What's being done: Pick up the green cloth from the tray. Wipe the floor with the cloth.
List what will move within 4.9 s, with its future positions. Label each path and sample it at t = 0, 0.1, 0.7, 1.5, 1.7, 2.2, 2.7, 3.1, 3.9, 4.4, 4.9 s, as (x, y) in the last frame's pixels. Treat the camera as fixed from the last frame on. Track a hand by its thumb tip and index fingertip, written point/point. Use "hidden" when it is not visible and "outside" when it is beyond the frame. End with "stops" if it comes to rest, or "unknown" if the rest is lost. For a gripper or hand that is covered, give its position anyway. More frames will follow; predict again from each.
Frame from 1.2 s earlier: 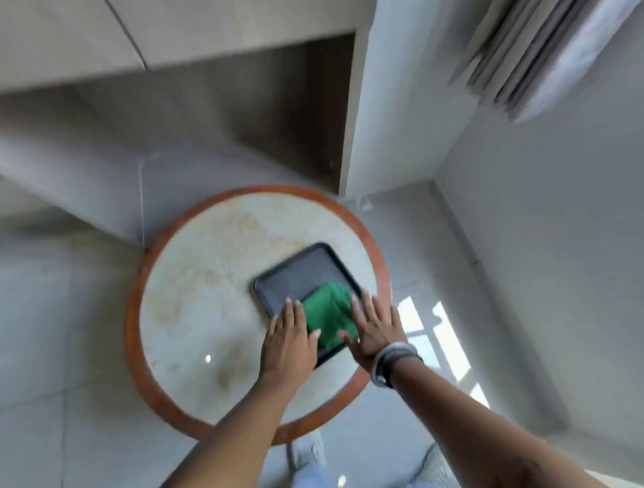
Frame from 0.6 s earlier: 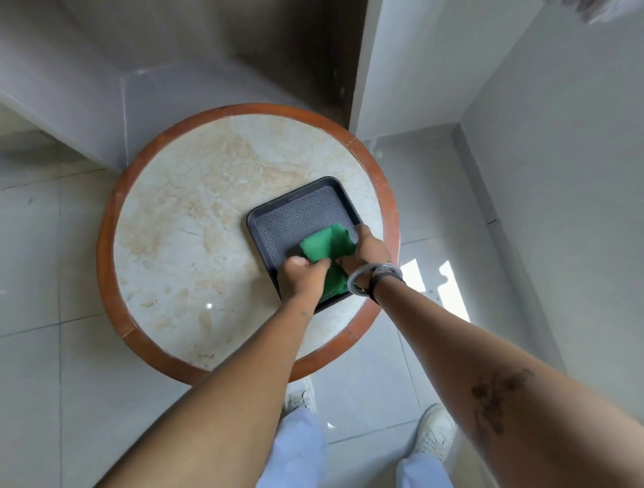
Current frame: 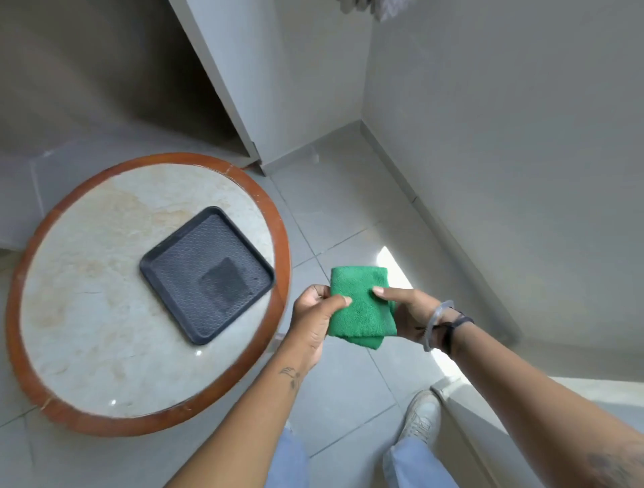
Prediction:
green cloth: (361, 304) (377, 314) (385, 274) (360, 302) (354, 280) (359, 287) (373, 305) (348, 279) (361, 296) (386, 287) (374, 297)
left hand: (351, 302)/(339, 297) (369, 314)/(356, 308) (359, 328)/(333, 287) (351, 337)/(328, 297) (351, 338)/(328, 298) (350, 336)/(327, 296) (351, 338)/(327, 297) (352, 339)/(328, 298) (352, 338)/(328, 297) (352, 338)/(329, 298) (349, 317)/(341, 308)
right hand: (368, 296)/(356, 296) (384, 309)/(372, 304) (389, 291)/(387, 280) (353, 322)/(355, 295) (347, 299)/(349, 273) (356, 303)/(354, 280) (359, 321)/(365, 297) (341, 298)/(342, 275) (355, 318)/(356, 292) (370, 306)/(382, 280) (379, 310)/(377, 305)

